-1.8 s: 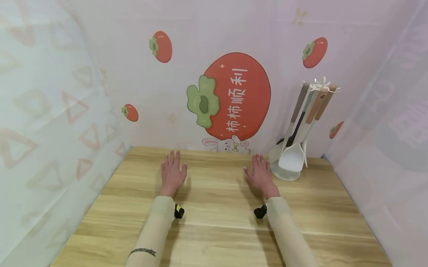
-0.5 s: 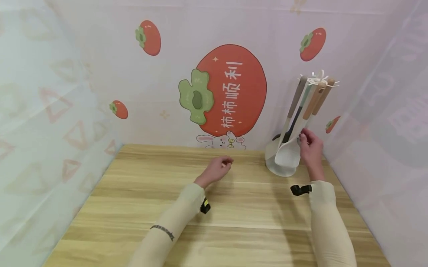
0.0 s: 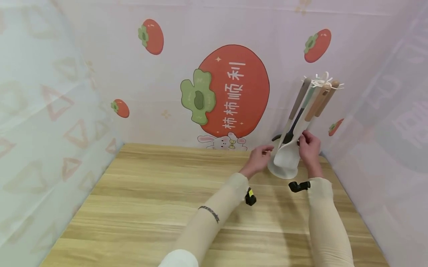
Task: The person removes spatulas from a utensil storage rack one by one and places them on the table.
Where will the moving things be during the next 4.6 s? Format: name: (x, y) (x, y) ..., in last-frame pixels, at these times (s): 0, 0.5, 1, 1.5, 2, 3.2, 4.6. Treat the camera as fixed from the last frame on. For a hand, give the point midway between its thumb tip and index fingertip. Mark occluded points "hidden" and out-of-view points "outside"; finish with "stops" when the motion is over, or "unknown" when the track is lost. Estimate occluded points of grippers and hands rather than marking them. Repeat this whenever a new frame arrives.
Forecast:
white utensil rack with hooks: (302, 126) (303, 126) (301, 127) (302, 127) (302, 127) (272, 129) (248, 130)
cream spatula with gray handle: (288, 126) (288, 126) (290, 126) (291, 127) (291, 127) (261, 129) (235, 130)
white spatula with wooden handle: (303, 128) (303, 128) (303, 128) (303, 128) (302, 128) (274, 131) (249, 131)
left hand: (270, 150) (283, 138) (285, 132) (288, 129) (289, 131) (258, 131) (233, 133)
right hand: (299, 132) (298, 131) (297, 133) (297, 133) (297, 134) (269, 137) (244, 134)

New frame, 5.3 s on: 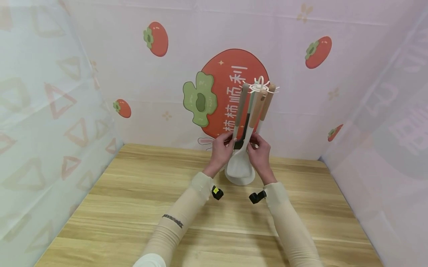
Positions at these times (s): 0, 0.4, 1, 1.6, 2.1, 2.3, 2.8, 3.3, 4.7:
cream spatula with gray handle: (235, 133) (236, 133) (235, 132) (234, 130) (231, 130) (229, 130) (223, 130) (218, 130) (199, 135)
left hand: (233, 136) (234, 136) (233, 136) (232, 135) (229, 134) (227, 133) (221, 134) (217, 134) (198, 139)

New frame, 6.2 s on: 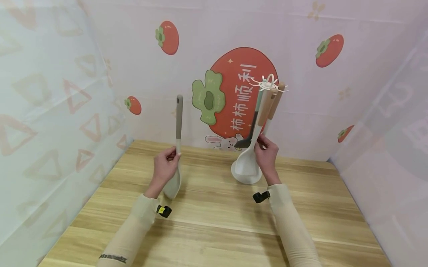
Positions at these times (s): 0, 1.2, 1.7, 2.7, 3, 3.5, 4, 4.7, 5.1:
cream spatula with gray handle: (179, 147) (169, 165) (166, 168) (160, 176) (159, 178) (159, 177) (159, 177) (158, 181) (157, 183)
left hand: (176, 152) (166, 169) (164, 172) (156, 179) (155, 180) (155, 180) (155, 180) (155, 184) (153, 185)

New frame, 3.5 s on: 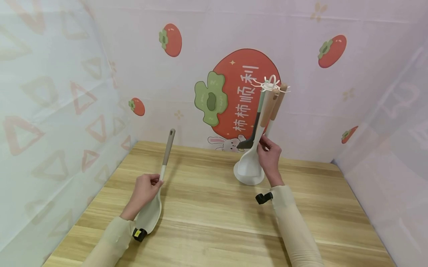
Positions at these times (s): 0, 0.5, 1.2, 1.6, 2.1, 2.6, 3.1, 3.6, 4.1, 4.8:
cream spatula with gray handle: (162, 177) (161, 177) (161, 181) (160, 183) (160, 183) (160, 185) (161, 187) stops
left hand: (158, 180) (158, 180) (158, 184) (156, 185) (156, 188) (156, 190) (156, 192) (156, 191) (154, 190) (157, 189)

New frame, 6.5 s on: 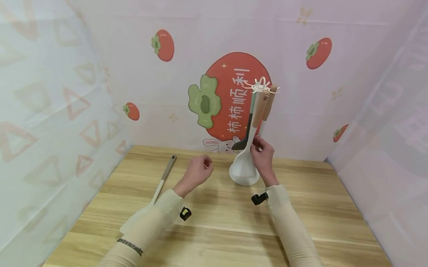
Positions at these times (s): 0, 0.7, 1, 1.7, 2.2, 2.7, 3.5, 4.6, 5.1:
white spatula with wooden handle: (252, 134) (252, 134) (252, 134) (251, 134) (251, 134) (249, 135) (245, 135) stops
left hand: (208, 165) (233, 152) (241, 146) (248, 141) (248, 138) (247, 139) (243, 140) stops

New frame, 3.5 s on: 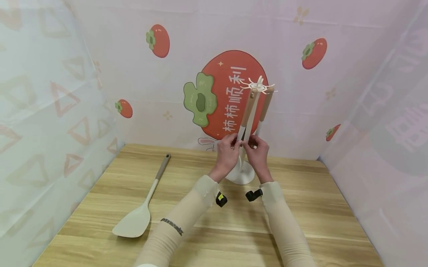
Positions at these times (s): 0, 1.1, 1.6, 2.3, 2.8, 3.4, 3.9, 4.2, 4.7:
white spatula with wooden handle: (241, 134) (239, 135) (239, 135) (240, 134) (240, 135) (236, 136) (234, 137) (232, 138) (225, 140)
left hand: (239, 139) (239, 139) (239, 139) (240, 139) (240, 139) (235, 141) (233, 141) (230, 142) (224, 146)

